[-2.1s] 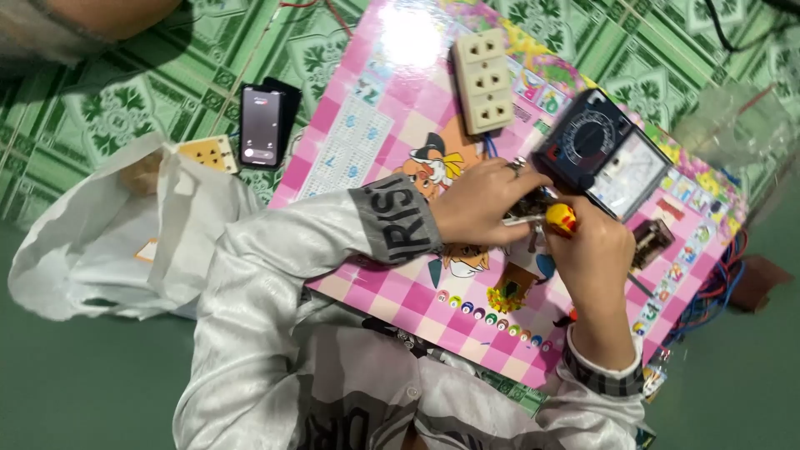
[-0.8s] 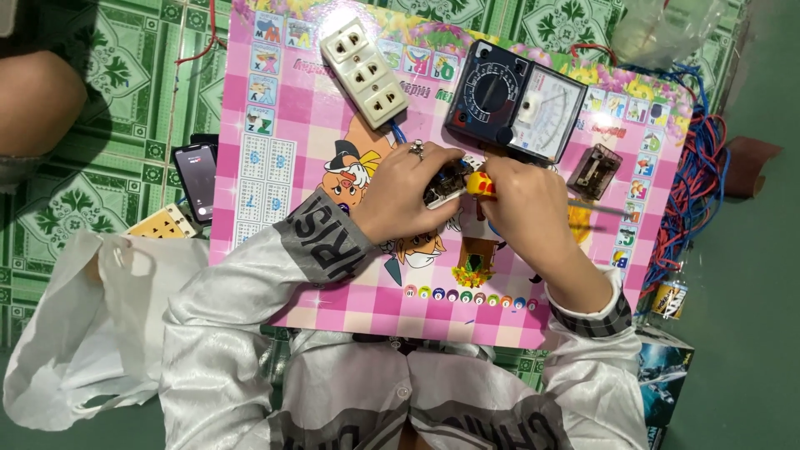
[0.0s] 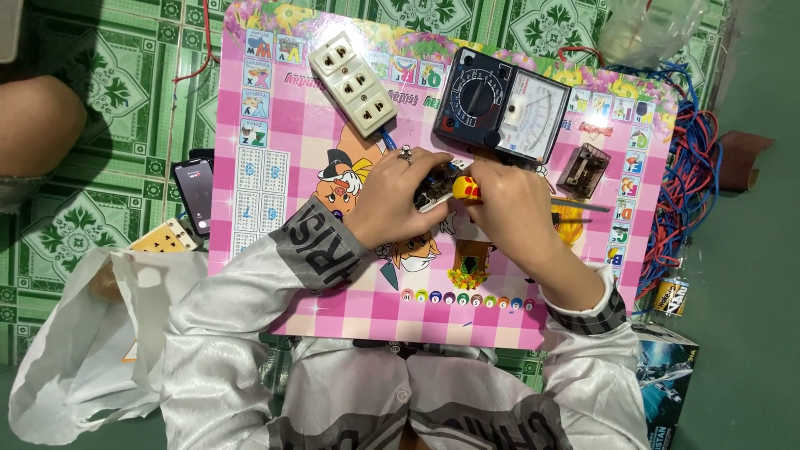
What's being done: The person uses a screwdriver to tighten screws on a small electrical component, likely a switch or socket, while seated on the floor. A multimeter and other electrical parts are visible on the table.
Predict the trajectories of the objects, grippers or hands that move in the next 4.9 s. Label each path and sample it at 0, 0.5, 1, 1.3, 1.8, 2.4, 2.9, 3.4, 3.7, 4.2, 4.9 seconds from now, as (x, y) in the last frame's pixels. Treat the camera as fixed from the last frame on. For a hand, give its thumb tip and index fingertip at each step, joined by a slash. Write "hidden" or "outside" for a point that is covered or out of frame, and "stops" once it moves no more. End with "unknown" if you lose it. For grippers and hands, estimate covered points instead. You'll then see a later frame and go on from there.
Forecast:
red and yellow screwdriver: (466, 189) (470, 186) (470, 184) (469, 186) (465, 188) (469, 183) (474, 178) (474, 180) (471, 185) (473, 192) (510, 98)
open white socket with blue wires: (439, 186) (439, 187) (438, 187) (438, 187) (438, 186) (432, 182) (429, 183) (426, 175) (421, 177) (420, 180) (432, 179)
left hand: (448, 202)/(450, 160) (450, 201)/(450, 160) (450, 201)/(449, 160) (449, 200)/(450, 159) (449, 200)/(450, 159) (446, 201)/(440, 159) (439, 193)/(441, 171) (435, 190)/(413, 150) (433, 190)/(413, 152) (432, 191)/(412, 153) (437, 193)/(419, 154)
right hand: (470, 202)/(471, 180) (470, 199)/(470, 175) (473, 197)/(470, 174) (469, 199)/(467, 174) (469, 202)/(470, 176) (473, 199)/(471, 178) (465, 195)/(467, 179) (471, 196)/(463, 176) (472, 202)/(460, 181) (475, 204)/(466, 183) (497, 112)/(502, 100)

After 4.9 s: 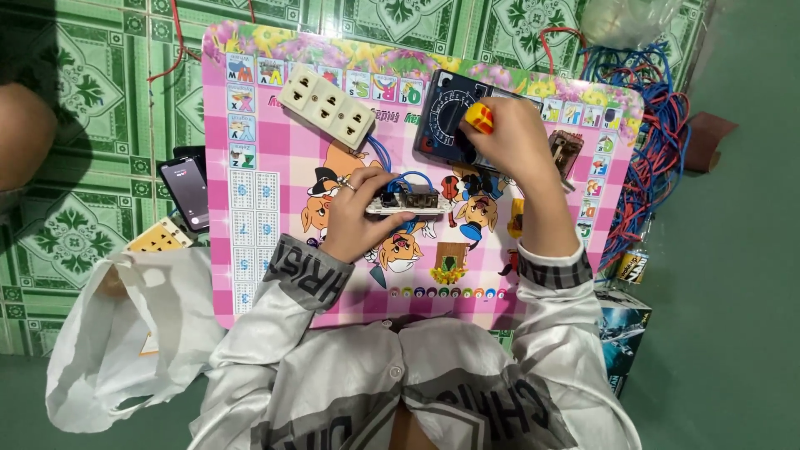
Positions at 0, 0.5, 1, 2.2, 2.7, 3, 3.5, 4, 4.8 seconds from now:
red and yellow screwdriver: (479, 119) (636, 238) (522, 215) (429, 170) (610, 228) (524, 218) (501, 205) (480, 232) (471, 213)
right hand: (467, 132)/(472, 119) (771, 291)/(705, 265) (603, 221)/(600, 221) (436, 184)/(427, 161) (717, 293)/(664, 218) (631, 250)/(636, 224) (583, 222)/(594, 211) (539, 262)/(514, 230) (484, 244)/(515, 192)

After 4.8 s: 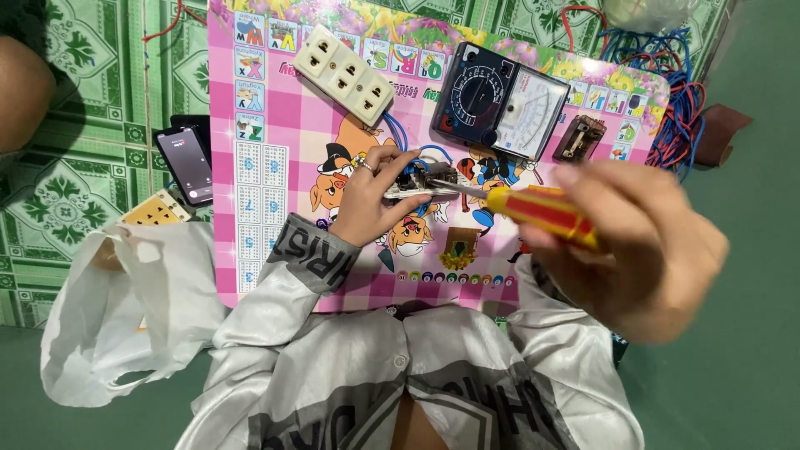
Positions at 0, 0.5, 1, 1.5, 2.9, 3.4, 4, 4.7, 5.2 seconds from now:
red and yellow screwdriver: (512, 204) (502, 217) (498, 229) (501, 222) (561, 241) (567, 254) (523, 251) (535, 245) (539, 247)
open white socket with blue wires: (424, 180) (424, 181) (424, 182) (416, 186) (579, 227) (579, 227) (498, 210) (455, 203) (452, 197)
left hand: (427, 197)/(417, 152) (427, 197)/(418, 151) (427, 196)/(417, 150) (428, 203)/(408, 144) (204, 60)/(165, 24) (165, 68)/(139, 44) (407, 259)/(408, 204) (411, 213)/(424, 174) (411, 208)/(421, 167)
right hand: (525, 237)/(565, 183) (497, 295)/(559, 220) (529, 266)/(540, 279) (518, 240)/(522, 240) (541, 257)/(511, 253) (546, 266)/(526, 268) (508, 275)/(523, 263) (566, 262)/(591, 273) (576, 269)/(598, 280)

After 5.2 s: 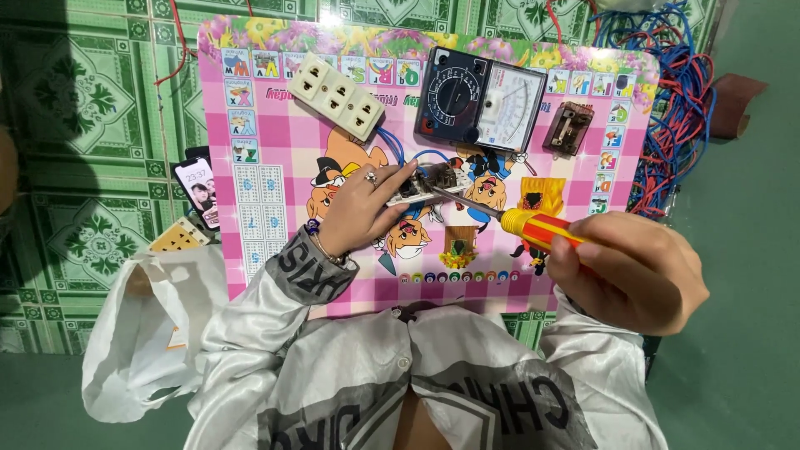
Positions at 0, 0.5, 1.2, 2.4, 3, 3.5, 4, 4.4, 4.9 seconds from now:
red and yellow screwdriver: (522, 224) (519, 225) (514, 227) (487, 224) (486, 224) (493, 221) (489, 219) (490, 223) (493, 226)
right hand: (563, 243)/(582, 249) (553, 242)/(575, 257) (569, 236)/(565, 252) (486, 279)/(496, 234) (509, 260)/(512, 253) (510, 245)/(526, 254) (495, 264)/(510, 257) (487, 265)/(520, 260) (514, 267)/(527, 252)

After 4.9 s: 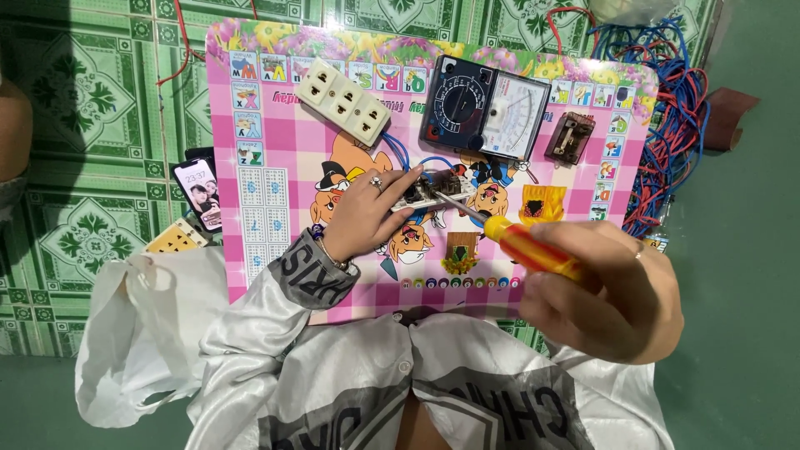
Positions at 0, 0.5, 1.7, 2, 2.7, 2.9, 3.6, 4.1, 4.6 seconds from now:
red and yellow screwdriver: (505, 234) (501, 233) (495, 238) (499, 244) (510, 228) (487, 222) (424, 228) stops
right hand: (524, 274)/(540, 259) (501, 273)/(545, 270) (523, 278)/(544, 273) (535, 288)/(556, 275) (556, 239)/(576, 223) (524, 233)/(537, 221) (432, 195)/(436, 193) (440, 193)/(437, 192) (435, 188)/(440, 191)

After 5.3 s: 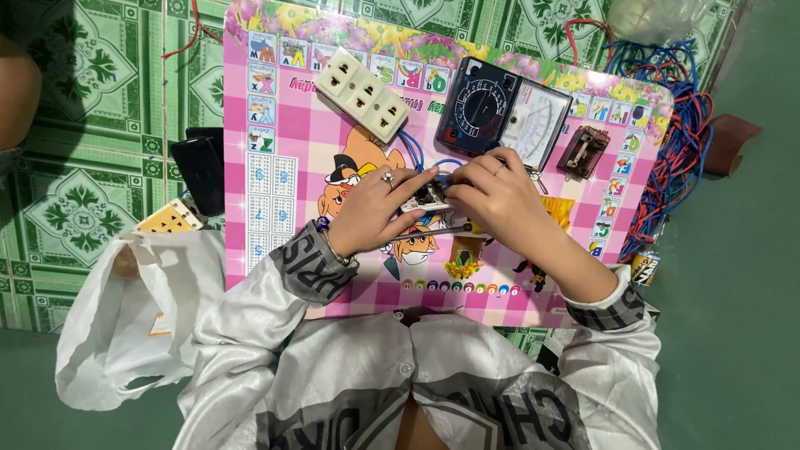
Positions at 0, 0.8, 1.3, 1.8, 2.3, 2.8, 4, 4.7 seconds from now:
red and yellow screwdriver: (458, 230) (458, 230) (458, 230) (458, 230) (458, 230) (482, 220) (517, 244) (502, 244)
open white socket with blue wires: (435, 196) (436, 195) (434, 195) (434, 196) (444, 194) (441, 191) (436, 184) (431, 179)
left hand: (425, 213)/(436, 170) (424, 212)/(436, 170) (424, 212)/(436, 170) (425, 212)/(437, 170) (423, 211)/(434, 170) (423, 218)/(421, 176) (410, 215)/(419, 195) (421, 207)/(419, 194)
right hand: (446, 190)/(453, 193) (450, 191)/(455, 191) (447, 191)/(451, 193) (447, 195)/(450, 195) (485, 120)/(495, 115) (522, 237)/(532, 207) (598, 275)/(608, 246) (601, 262)/(599, 229)

